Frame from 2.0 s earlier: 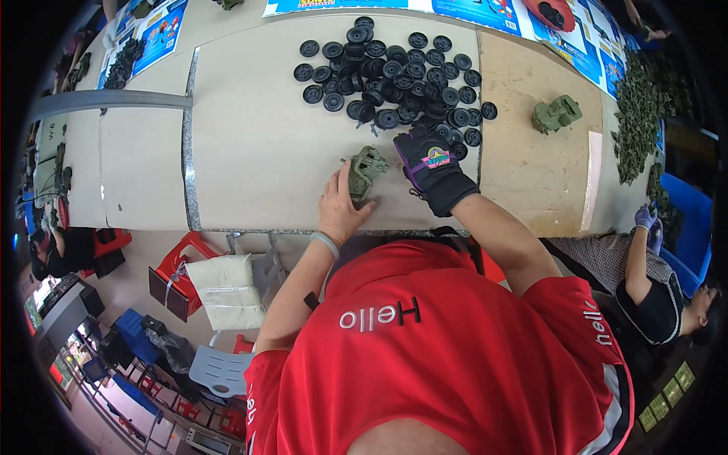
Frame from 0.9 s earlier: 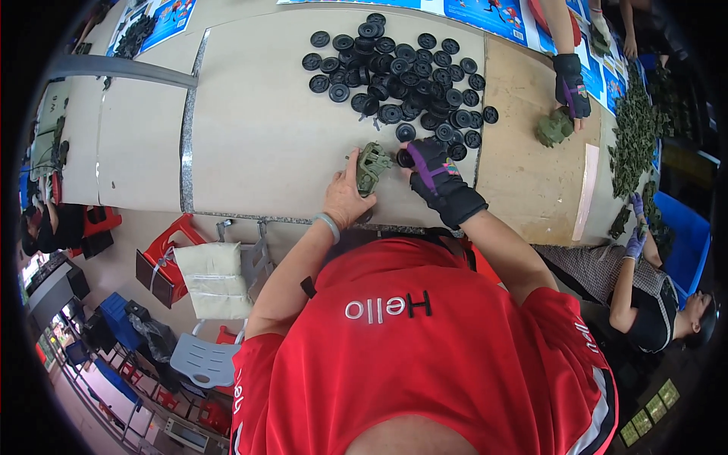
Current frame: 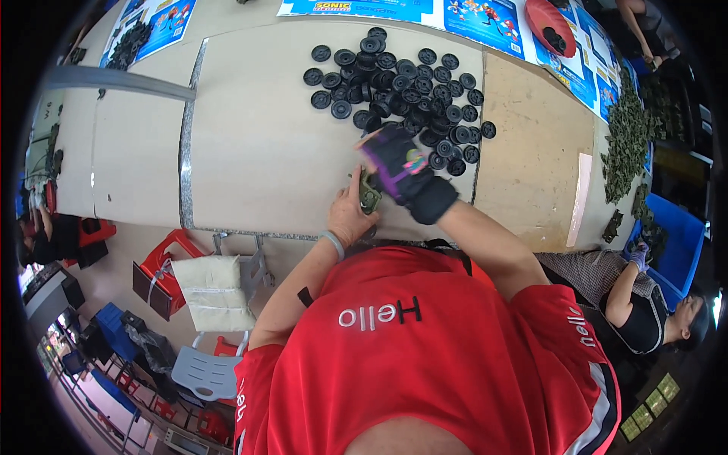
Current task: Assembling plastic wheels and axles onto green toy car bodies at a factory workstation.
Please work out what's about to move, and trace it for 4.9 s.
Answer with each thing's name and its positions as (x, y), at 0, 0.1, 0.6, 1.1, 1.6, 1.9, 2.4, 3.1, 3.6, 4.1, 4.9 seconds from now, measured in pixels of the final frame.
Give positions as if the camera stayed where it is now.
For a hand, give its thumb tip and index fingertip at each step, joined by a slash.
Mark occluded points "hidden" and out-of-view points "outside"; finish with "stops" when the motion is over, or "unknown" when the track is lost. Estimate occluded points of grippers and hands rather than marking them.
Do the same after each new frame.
green toy car body: (369, 193) (365, 205) (364, 208) (327, 186) (339, 193) (342, 195) (356, 194) (353, 194) (371, 193) (370, 194) (365, 193)
black plastic wheel: hidden hidden hidden hidden (399, 150) (407, 160) (414, 176) (376, 182) hidden hidden hidden
left hand: (375, 213)/(356, 166) (373, 215)/(356, 173) (374, 218)/(357, 179) (350, 194)/(308, 176) (339, 225)/(353, 197) (328, 215)/(317, 178) (347, 215)/(341, 191) (346, 211)/(338, 182) (360, 202)/(353, 186) stops
right hand: (369, 166)/(359, 146) (352, 184)/(346, 171) (355, 190)/(349, 179) (396, 153)/(395, 139) (403, 161)/(405, 151) (410, 173)/(411, 150) (414, 190)/(414, 165) (385, 192)/(379, 177) (363, 168)/(359, 160) (358, 179)/(351, 171) (366, 174)/(360, 164)

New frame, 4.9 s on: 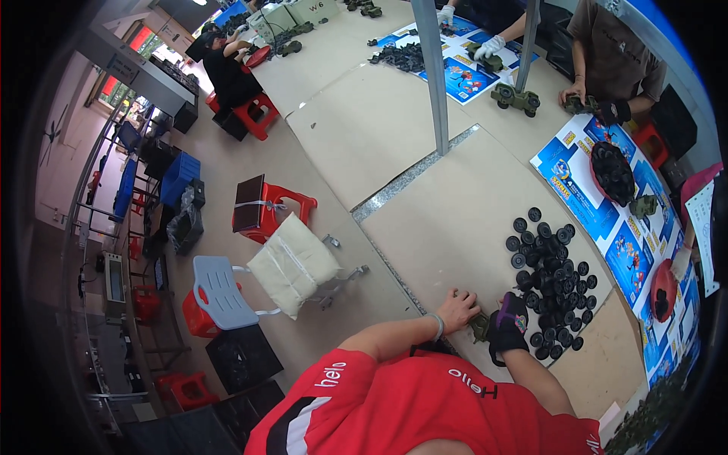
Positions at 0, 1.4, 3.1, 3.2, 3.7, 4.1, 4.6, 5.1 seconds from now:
green toy car body: (479, 323) (505, 322) (522, 300) (520, 300) (526, 316) (519, 320) hidden hidden
black plastic wheel: hidden hidden (485, 331) (484, 331) (472, 349) (472, 352) hidden hidden
black plastic wheel: hidden hidden (522, 312) (522, 313) (508, 312) (502, 316) hidden hidden
left hand: (466, 323)/(477, 308) (461, 326)/(474, 312) (492, 315)/(470, 278) (492, 316)/(471, 280) (484, 336)/(485, 295) (484, 339)/(486, 298) (491, 341)/(485, 300) (491, 345)/(482, 319)
right hand: (497, 312)/(500, 304) (494, 311)/(498, 308) (525, 314)/(528, 303) (524, 314)/(527, 305) (508, 312)/(509, 306) (504, 314)/(509, 306) (498, 297)/(498, 283) (489, 288)/(497, 280)

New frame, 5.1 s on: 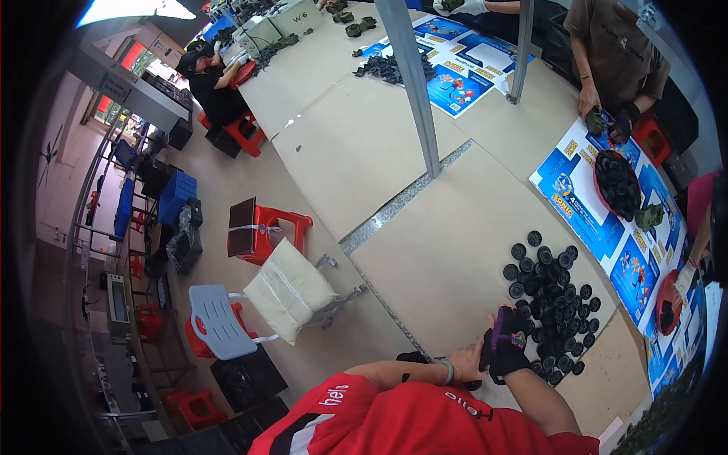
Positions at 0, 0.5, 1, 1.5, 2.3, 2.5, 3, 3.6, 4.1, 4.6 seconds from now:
green toy car body: hidden hidden (515, 273) (515, 147) (555, 165) (555, 165) (555, 165) hidden hidden hidden
green toy car body: hidden hidden (617, 428) (617, 428) (600, 421) (569, 409) (529, 374) (508, 379) (510, 387) (507, 388)
black plastic wheel: hidden hidden hidden hidden hidden hidden (538, 374) (520, 385) (523, 385) (505, 384)
left hand: (488, 372)/(480, 346) (485, 374)/(481, 351) (487, 263)/(470, 238) (474, 127)/(465, 121) (496, 371)/(508, 358) (512, 393)/(525, 366) (478, 351)/(506, 331) (464, 360)/(483, 342) (469, 370)/(487, 358) (474, 368)/(485, 364)
right hand: (485, 319)/(494, 310) (478, 343)/(481, 334) (508, 373)/(513, 364) (497, 413)/(503, 406) (581, 406)/(592, 397) (548, 389)/(551, 374) (530, 380)/(546, 370) (516, 389)/(519, 385) (514, 394)/(526, 380) (501, 393)/(509, 380)

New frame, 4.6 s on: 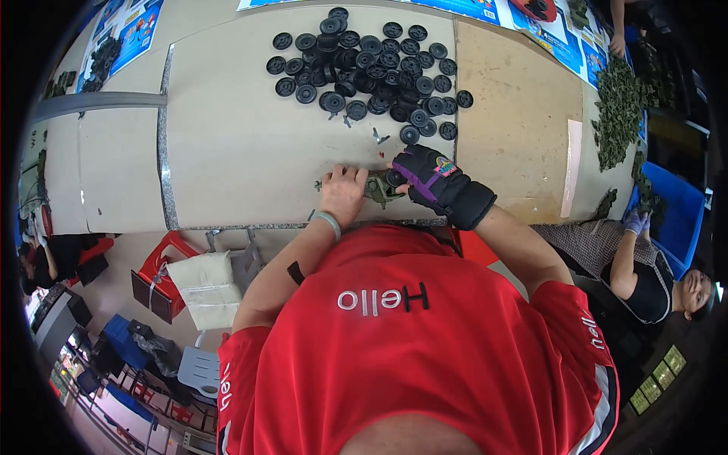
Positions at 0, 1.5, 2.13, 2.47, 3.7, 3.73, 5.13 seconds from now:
green toy car body: (374, 187) (361, 184) (349, 160) (347, 163) hidden hidden (372, 182)
black plastic wheel: (395, 177) (375, 205) (361, 210) (361, 210) hidden hidden hidden
black plastic wheel: (409, 134) (409, 134) (368, 151) (357, 155) hidden hidden hidden
black plastic wheel: (427, 127) (427, 127) (427, 127) (427, 127) (427, 127) (427, 127) (405, 164)
left hand: (356, 190)/(360, 178) (333, 174)/(356, 149) (363, 184)/(331, 147) (363, 184)/(331, 145) (363, 197)/(342, 162) (364, 196)/(339, 160) (348, 212)/(346, 177)
right hand: (401, 189)/(394, 171) (394, 166)/(392, 154) (379, 163)/(369, 142) (368, 166)/(353, 141) (334, 118)/(343, 112) (333, 121)/(341, 115) (405, 176)/(403, 154)

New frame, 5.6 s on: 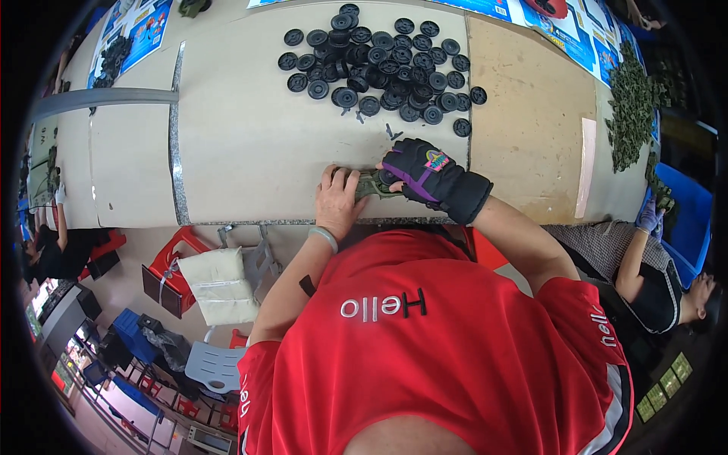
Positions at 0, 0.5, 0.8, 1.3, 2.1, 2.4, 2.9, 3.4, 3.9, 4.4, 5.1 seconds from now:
green toy car body: (366, 183) (358, 183) (354, 177) (361, 163) (359, 139) (358, 146) (348, 151) (336, 154) (336, 159) (326, 148) (198, 37)
black plastic wheel: (387, 175) hidden hidden hidden (375, 181) (372, 189) (378, 189) (381, 189) (382, 192) (366, 194) hidden
black plastic wheel: (462, 127) (462, 127) (462, 127) (462, 127) (449, 137) (424, 135) (367, 134) (353, 135) hidden hidden hidden
left hand: (362, 199)/(357, 171) (366, 198)/(356, 171) (365, 202)/(353, 174) (355, 192)/(354, 161) (368, 164)/(319, 146) (367, 175)/(322, 150) (374, 173)/(326, 147) (378, 173)/(330, 145) (380, 179)/(333, 151) (363, 175)/(320, 148) (174, 83)/(160, 83)
right hand: (395, 190)/(382, 166) (365, 162)/(361, 149) (357, 171)/(356, 162) (363, 168)/(362, 155) (454, 138)/(452, 129) (456, 146)/(453, 136) (373, 148)/(359, 126) (362, 143)/(344, 121) (333, 137)/(321, 123) (330, 111)/(322, 104) (432, 162)/(427, 146)

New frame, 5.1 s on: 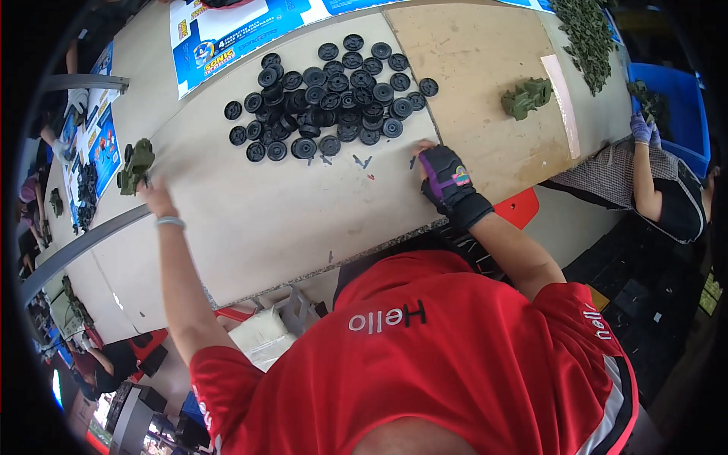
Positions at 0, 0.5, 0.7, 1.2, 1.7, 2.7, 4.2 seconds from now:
green toy car body: (527, 98) (527, 98) (527, 98) (527, 98) (546, 108) (437, 169) (383, 183)
black plastic wheel: (428, 86) (428, 86) (428, 86) (428, 86) (428, 86) (439, 90) (402, 169)
left hand: (159, 176)/(146, 178) (322, 190)/(326, 166) (300, 233)/(308, 217) (286, 253)/(289, 237) (323, 249)/(329, 233) (423, 169)/(377, 157) (382, 202)/(364, 182)
right hand: (421, 169)/(410, 156) (352, 203)/(342, 182) (338, 262)/(336, 254) (340, 271)/(332, 266) (536, 108)/(538, 88) (450, 102)/(443, 89) (407, 181)/(395, 156)

